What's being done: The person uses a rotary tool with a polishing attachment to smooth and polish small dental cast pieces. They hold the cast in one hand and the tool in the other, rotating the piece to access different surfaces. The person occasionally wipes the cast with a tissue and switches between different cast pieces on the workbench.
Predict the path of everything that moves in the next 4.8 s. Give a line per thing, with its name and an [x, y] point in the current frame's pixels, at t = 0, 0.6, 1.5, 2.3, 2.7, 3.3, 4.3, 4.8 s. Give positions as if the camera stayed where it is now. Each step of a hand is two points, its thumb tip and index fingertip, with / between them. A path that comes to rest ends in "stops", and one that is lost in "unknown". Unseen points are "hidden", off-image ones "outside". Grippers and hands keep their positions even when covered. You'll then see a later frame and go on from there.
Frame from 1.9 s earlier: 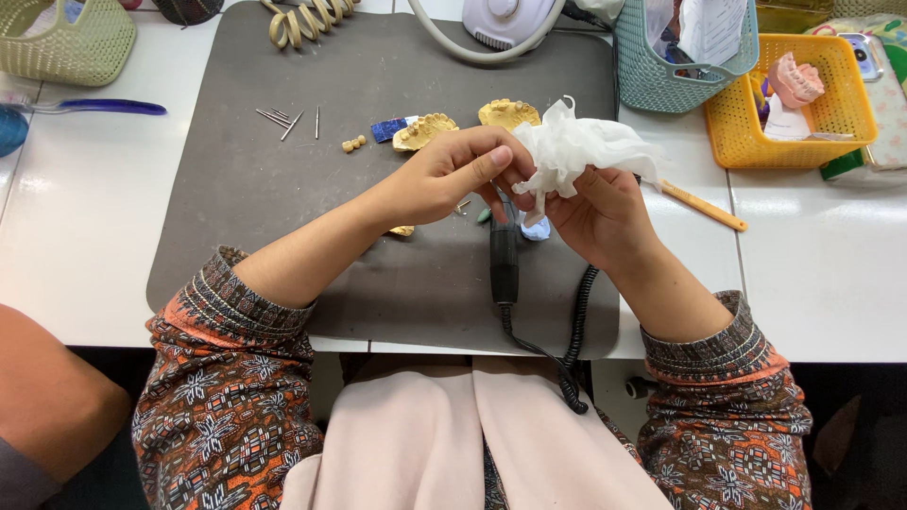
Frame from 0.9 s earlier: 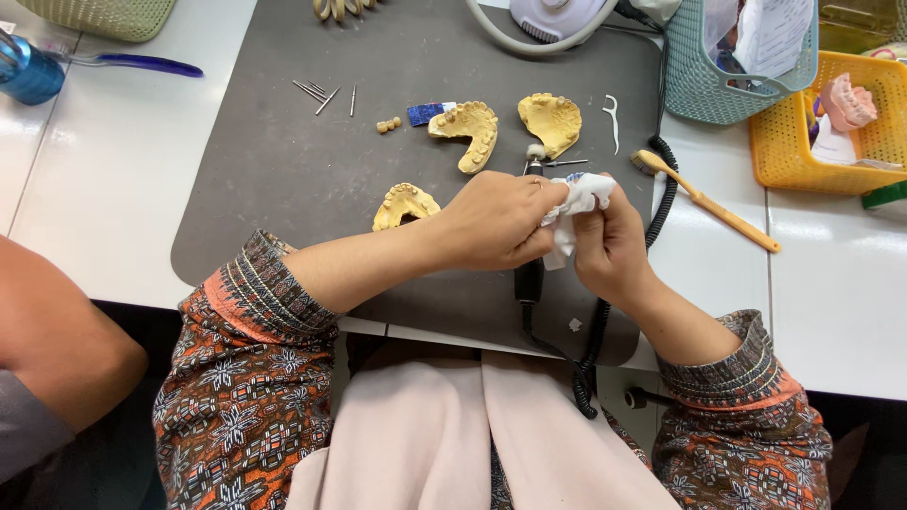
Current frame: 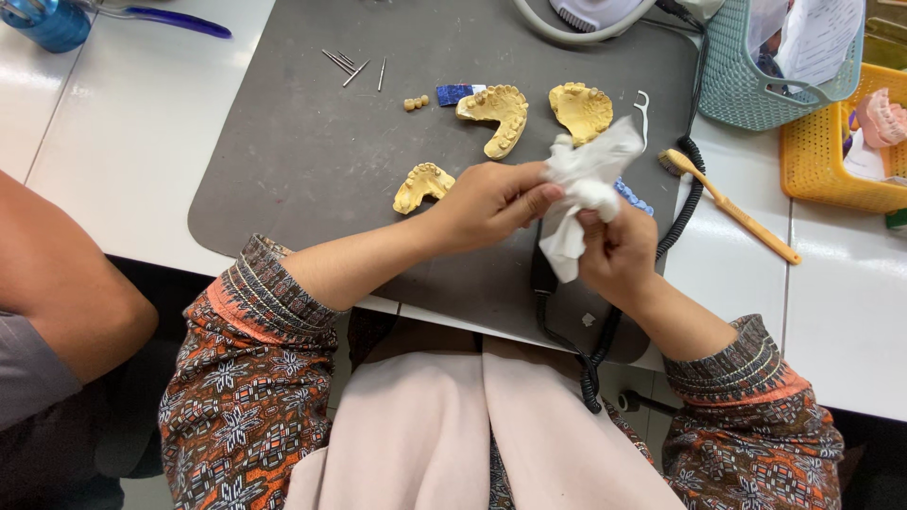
crumpled white tissue: [587, 184] [641, 132] [579, 151] [567, 153] [560, 163] [571, 168] stops
small tooth-colored dental bridge: [415, 102] [415, 102] [549, 173] [558, 186] [562, 192] [560, 201] [568, 207] [569, 205]
left hand: [554, 192]/[551, 187] [403, 114]/[425, 58] [525, 178]/[522, 96] [535, 200]/[512, 103] [539, 201]/[513, 106] [535, 204]/[509, 113] [542, 212]/[525, 131] [542, 210]/[526, 131]
right hand: [587, 207]/[583, 212] [627, 157]/[632, 145] [591, 187]/[612, 149] [555, 194]/[568, 160] [589, 174]/[586, 154] [601, 189]/[601, 162] [598, 197]/[609, 170] [604, 194]/[611, 176]

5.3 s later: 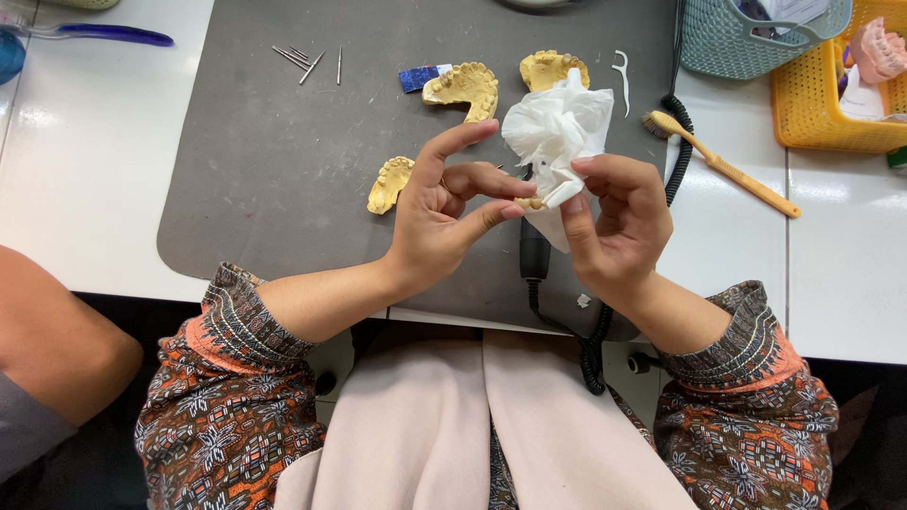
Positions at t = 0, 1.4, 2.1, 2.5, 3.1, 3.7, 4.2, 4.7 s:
crumpled white tissue: [558, 139] [526, 150] [536, 143] [526, 168] [521, 159] [554, 223] [555, 237] [560, 244]
small tooth-colored dental bridge: [530, 203] hidden [528, 182] [532, 187] [522, 184] [547, 320] [545, 338] [546, 343]
left hand: [512, 210]/[490, 126] [525, 220]/[460, 125] [510, 196]/[465, 104] [510, 197]/[483, 124] [509, 196]/[483, 133] [513, 325]/[472, 235] [512, 350]/[472, 252] [515, 346]/[483, 251]
right hand: [569, 196]/[589, 165] [540, 208]/[555, 183] [562, 196]/[556, 169] [567, 171]/[554, 161] [555, 190]/[549, 177] [598, 306]/[602, 274] [585, 330]/[591, 298] [578, 343]/[584, 314]

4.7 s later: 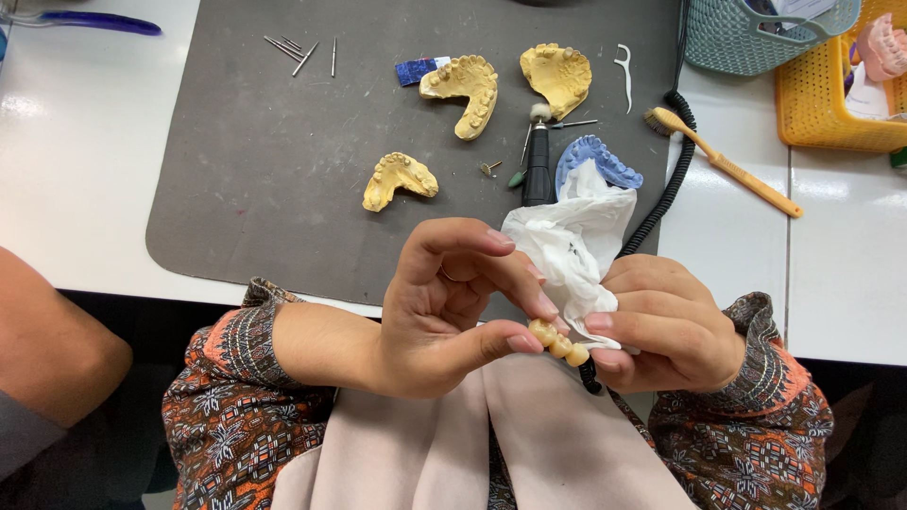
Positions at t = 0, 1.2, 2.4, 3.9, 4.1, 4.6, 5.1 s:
crumpled white tissue: [570, 244] [588, 220] [602, 219] [596, 217] [606, 209] [586, 192] [568, 128]
small tooth-colored dental bridge: [558, 343] [556, 317] [557, 310] [552, 303] [565, 302] [566, 245] [552, 160]
left hand: [526, 345]/[496, 252] [541, 286]/[545, 223] [543, 281]/[523, 235] [536, 276]/[524, 222] [547, 271]/[535, 215] [563, 221]/[579, 154] [542, 144]/[541, 33]
right hand: [588, 342]/[594, 313] [568, 305]/[577, 287] [573, 318]/[574, 297] [579, 297]/[582, 285] [573, 291]/[579, 278] [585, 230]/[585, 213] [573, 135]/[571, 119]

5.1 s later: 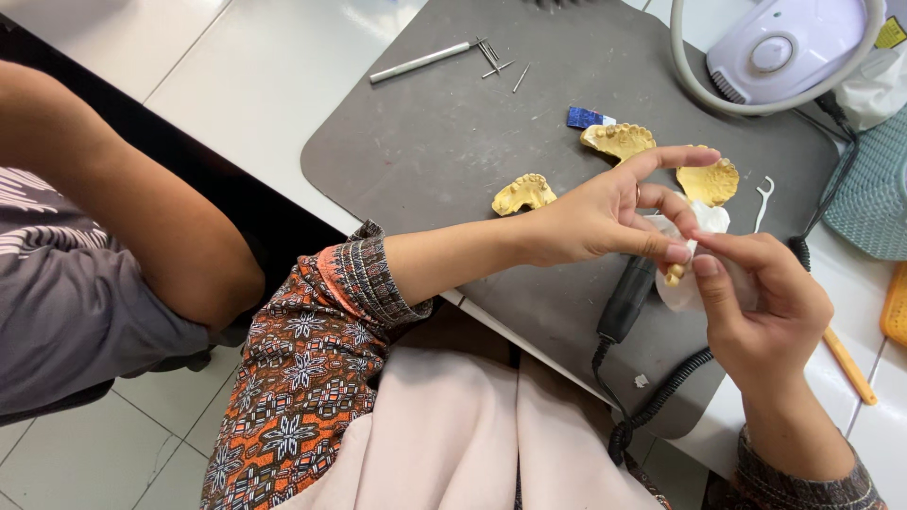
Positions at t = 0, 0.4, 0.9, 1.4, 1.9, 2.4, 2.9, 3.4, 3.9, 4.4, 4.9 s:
crumpled white tissue: [697, 248] [674, 227] outside [893, 120] hidden hidden hidden hidden hidden hidden hidden
small tooth-colored dental bridge: [675, 271] [669, 192] [623, 113] [620, 133] [639, 138] [651, 173] [661, 252] [661, 281] [667, 276] stops
black rotary polishing handpiece: [626, 295] [626, 295] [626, 295] [626, 295] [709, 315] [725, 326] outside outside [890, 416] [872, 408] [872, 406]
left hand: [678, 253]/[717, 157] [663, 175]/[678, 101] [605, 108]/[591, 63] [606, 123]/[595, 82] [616, 147]/[606, 87] [636, 184]/[645, 118] [644, 260]/[674, 205] [646, 296]/[668, 268] [650, 289]/[661, 268] stops
right hand: [699, 257]/[705, 242] [705, 235]/[714, 220] outside [854, 168]/[841, 149] [657, 291]/[639, 260] [669, 278]/[653, 277] [756, 349]/[822, 323] [736, 380]/[772, 342] [716, 367]/[747, 337] [703, 358]/[736, 333] [706, 356]/[737, 330]

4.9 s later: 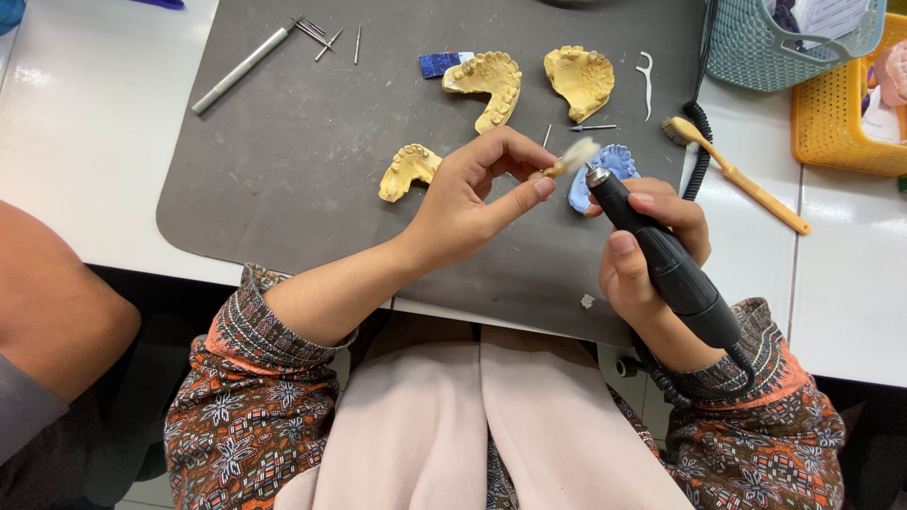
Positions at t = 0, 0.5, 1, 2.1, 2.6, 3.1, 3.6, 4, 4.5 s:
black rotary polishing handpiece: [663, 258] [659, 260] [656, 262] [655, 263] [653, 261] [651, 260] [644, 260] stops
right hand: [620, 237]/[640, 199] [614, 238]/[635, 200] [612, 241]/[634, 203] [610, 241]/[634, 203] [608, 239]/[632, 203] [604, 235]/[630, 200] [597, 234]/[624, 201] stops

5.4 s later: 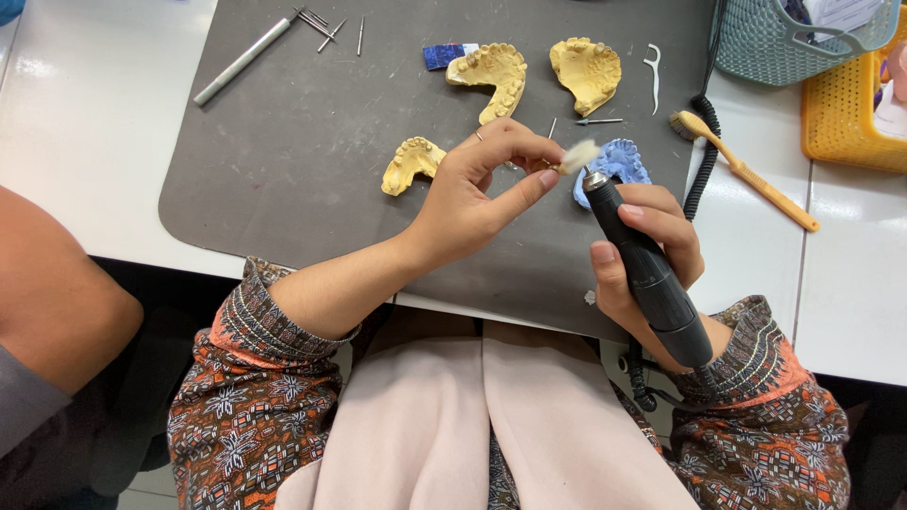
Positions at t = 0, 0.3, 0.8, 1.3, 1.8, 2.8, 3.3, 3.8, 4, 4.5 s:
small tooth-colored dental bridge: [556, 167] [565, 171] [568, 177] [568, 173] [566, 163] [455, 31] [388, 16] outside outside hidden
black rotary polishing handpiece: [646, 266] [656, 262] [666, 267] [659, 271] [655, 259] outside [429, 2] [355, 0] outside outside
left hand: [551, 182]/[561, 160] [553, 183]/[565, 162] [557, 188]/[573, 168] [558, 190]/[571, 166] [557, 183]/[567, 160] [457, 53]/[460, 26] [393, 29]/[395, 14] outside outside outside
right hand: [600, 239]/[630, 209] [611, 233]/[643, 200] [630, 246]/[665, 212] [615, 248]/[652, 215] [609, 232]/[645, 201] outside outside [532, 208]/[531, 178] [540, 212]/[537, 193] [507, 287]/[486, 267]

